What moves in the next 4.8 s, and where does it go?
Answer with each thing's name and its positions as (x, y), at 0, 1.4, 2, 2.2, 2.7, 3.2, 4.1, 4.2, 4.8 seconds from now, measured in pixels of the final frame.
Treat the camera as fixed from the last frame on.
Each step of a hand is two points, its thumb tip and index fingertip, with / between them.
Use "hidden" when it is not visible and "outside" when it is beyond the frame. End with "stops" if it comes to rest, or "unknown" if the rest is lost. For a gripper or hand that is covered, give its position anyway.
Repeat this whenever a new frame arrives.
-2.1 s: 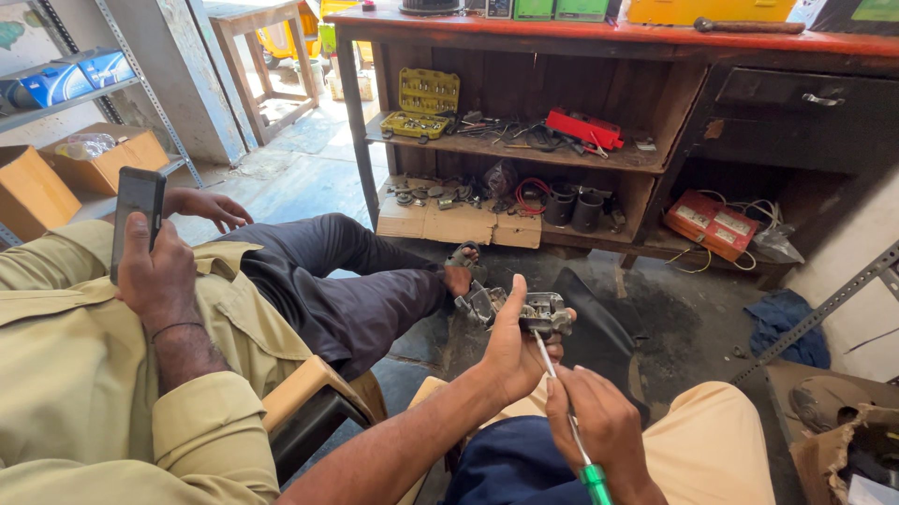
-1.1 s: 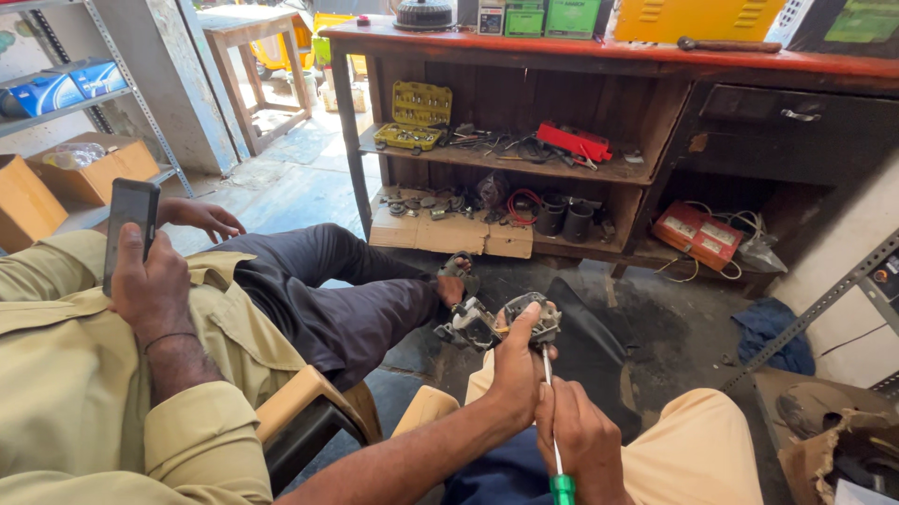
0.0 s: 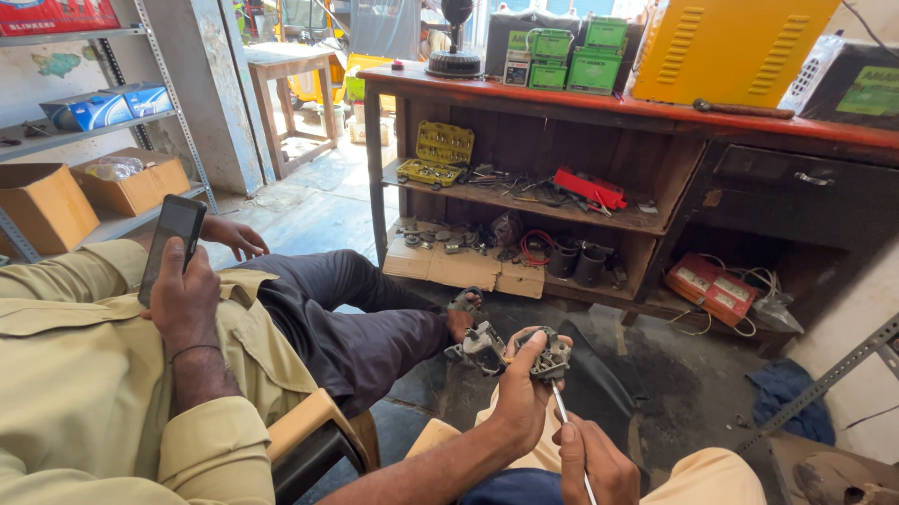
green-handled screwdriver: (573, 442) outside outside outside outside outside outside stops
grey metal wiper motor assembly: (517, 352) (518, 370) (521, 365) (514, 357) (518, 366) (541, 397) (535, 382) stops
left hand: (537, 337)/(541, 333) (550, 351)/(565, 364) (561, 356)/(552, 345) (540, 334)/(551, 340) (549, 353)/(569, 348) (582, 394)/(582, 388) (571, 371)/(579, 386) stops
right hand: (573, 427)/(562, 414) (564, 437)/(570, 410) (568, 437)/(572, 410) (571, 439)/(576, 415) (572, 440)/(581, 418) (567, 444)/(574, 433) (584, 434)/(577, 425) stops

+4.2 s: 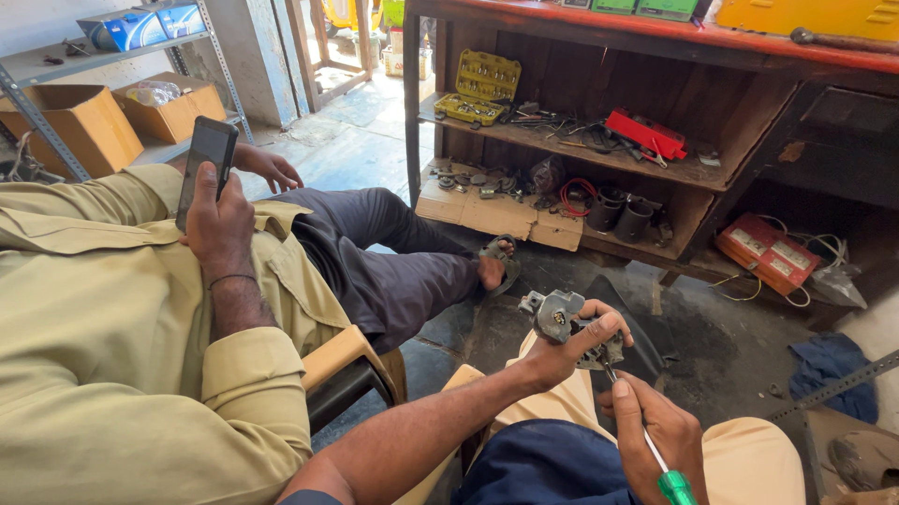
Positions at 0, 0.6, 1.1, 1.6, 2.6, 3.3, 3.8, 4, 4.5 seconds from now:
green-handled screwdriver: (657, 456) (660, 456) (680, 464) (663, 482) (611, 471) (673, 466) (699, 460) (705, 456) (697, 481)
grey metal wiper motor assembly: (573, 328) (574, 328) (575, 328) (573, 336) (568, 319) (574, 336) (573, 327) (560, 316) (565, 324)
left hand: (614, 319)/(621, 334) (613, 319)/(621, 335) (611, 318)/(620, 333) (615, 317)/(630, 334) (579, 290)/(610, 323) (608, 315)/(621, 338) (591, 296)/(616, 325) (571, 284)/(609, 318) (579, 292)/(616, 322)
right hand: (622, 383)/(613, 374) (625, 383)/(613, 374) (638, 384)/(614, 374) (631, 393)/(622, 385) (595, 388)/(611, 372) (627, 390)/(619, 386) (663, 381)/(619, 370) (667, 379)/(615, 373) (659, 393)/(617, 380)

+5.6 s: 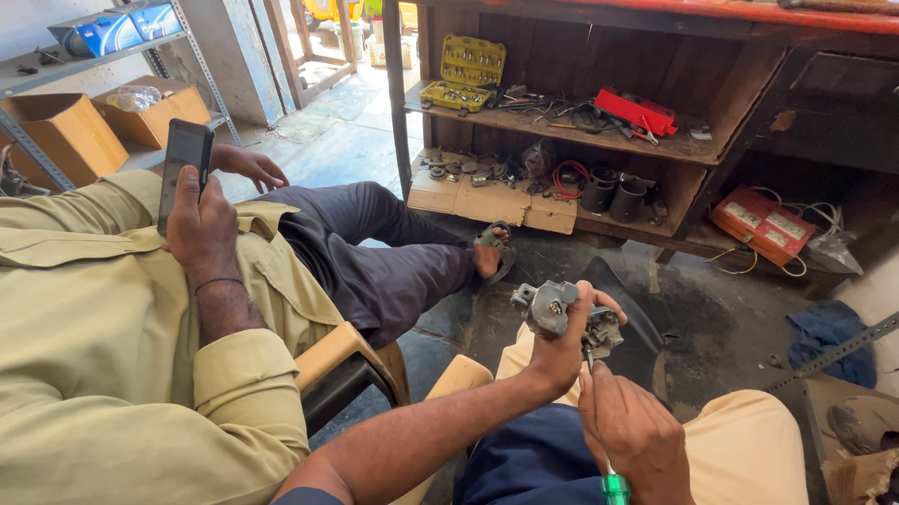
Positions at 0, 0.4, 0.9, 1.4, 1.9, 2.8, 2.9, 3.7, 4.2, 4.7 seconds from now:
green-handled screwdriver: (608, 460) (658, 457) (646, 450) (714, 432) (711, 429) (634, 461) (621, 462) (683, 461) (637, 441) (625, 416)
grey metal wiper motor assembly: (569, 318) (565, 321) (559, 317) (563, 316) (553, 305) (561, 314) (560, 314) (571, 321) (580, 324) (588, 335)
left hand: (587, 286)/(613, 315) (584, 289)/(610, 314) (581, 289)/(605, 306) (572, 282)/(608, 312) (544, 266)/(598, 298) (572, 285)/(607, 304) (569, 281)/(605, 301) (577, 286)/(618, 316) (594, 292)/(627, 317) (605, 306)/(628, 326)
right hand: (584, 377)/(596, 367) (614, 373)/(607, 368) (614, 367)/(613, 365) (651, 355)/(619, 362) (660, 362)/(614, 369) (603, 380)/(604, 380) (593, 381)/(601, 373) (685, 370)/(689, 341) (622, 379)/(624, 365) (634, 367)/(667, 387)

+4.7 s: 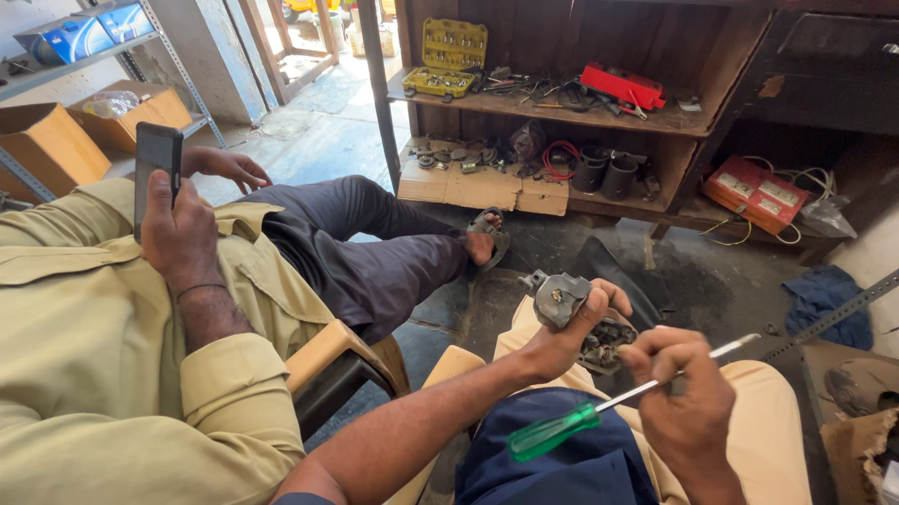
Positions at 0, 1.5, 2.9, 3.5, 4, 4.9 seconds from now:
green-handled screwdriver: (618, 400) (699, 311) (719, 352) (753, 351) (746, 353) (705, 419)
grey metal wiper motor assembly: (579, 320) (559, 308) (579, 319) (596, 317) (592, 320) (575, 314)
left hand: (594, 290)/(619, 309) (566, 281)/(602, 284) (579, 275)/(635, 318) (644, 371)/(654, 313) (644, 367)/(649, 312) (594, 279)/(611, 303)
right hand: (626, 350)/(659, 368) (653, 347)/(657, 332) (652, 356)/(650, 349) (679, 347)/(678, 342) (675, 348)/(672, 343) (624, 366)/(631, 352)

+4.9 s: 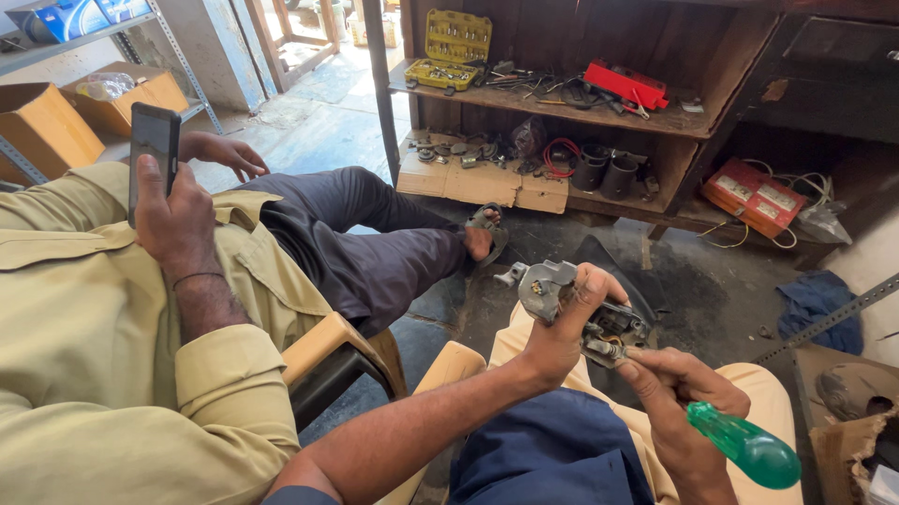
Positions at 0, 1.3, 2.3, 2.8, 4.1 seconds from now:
green-handled screwdriver: (707, 421) (644, 415) (602, 403) (617, 312) (587, 318)
grey metal wiper motor assembly: (579, 311) (592, 303) (619, 299) (546, 266) (533, 266)
left hand: (600, 276)/(616, 301) (611, 268)/(616, 295) (598, 264)/(642, 303) (535, 233)/(569, 261) (521, 231)/(557, 253)
right hand: (626, 365)/(634, 351) (614, 361)/(652, 320) (608, 350)/(633, 321) (624, 343)/(629, 326) (618, 353)/(623, 336)

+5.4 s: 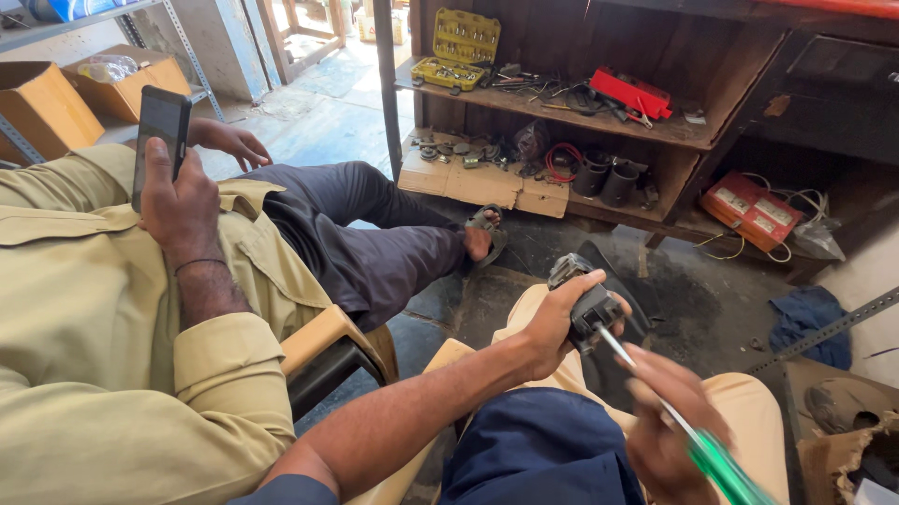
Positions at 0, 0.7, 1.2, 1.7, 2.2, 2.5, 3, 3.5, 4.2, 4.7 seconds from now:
green-handled screwdriver: (688, 431) (672, 359) (689, 359) (692, 365) (693, 375) (689, 377) (692, 416) (692, 413) (732, 435) (646, 444)
grey metal wiper motor assembly: (586, 300) (588, 295) (605, 300) (599, 304) (602, 311) (608, 318) (597, 327) (593, 332) (561, 312) (556, 305)
left hand: (596, 273)/(622, 310) (606, 273)/(625, 299) (618, 285)/(637, 296) (617, 291)/(636, 295) (621, 298)/(638, 297) (624, 310)/(637, 303) (624, 304)/(627, 285) (614, 312)/(615, 285) (582, 277)/(591, 284) (574, 270)/(598, 282)
right hand: (649, 387)/(652, 371) (622, 358)/(661, 321) (617, 359)/(647, 307) (625, 361)/(643, 309) (621, 375)/(641, 312) (627, 376)/(651, 313) (629, 370)/(652, 320) (628, 372)/(648, 319) (776, 418)/(688, 349) (655, 451)/(614, 375)

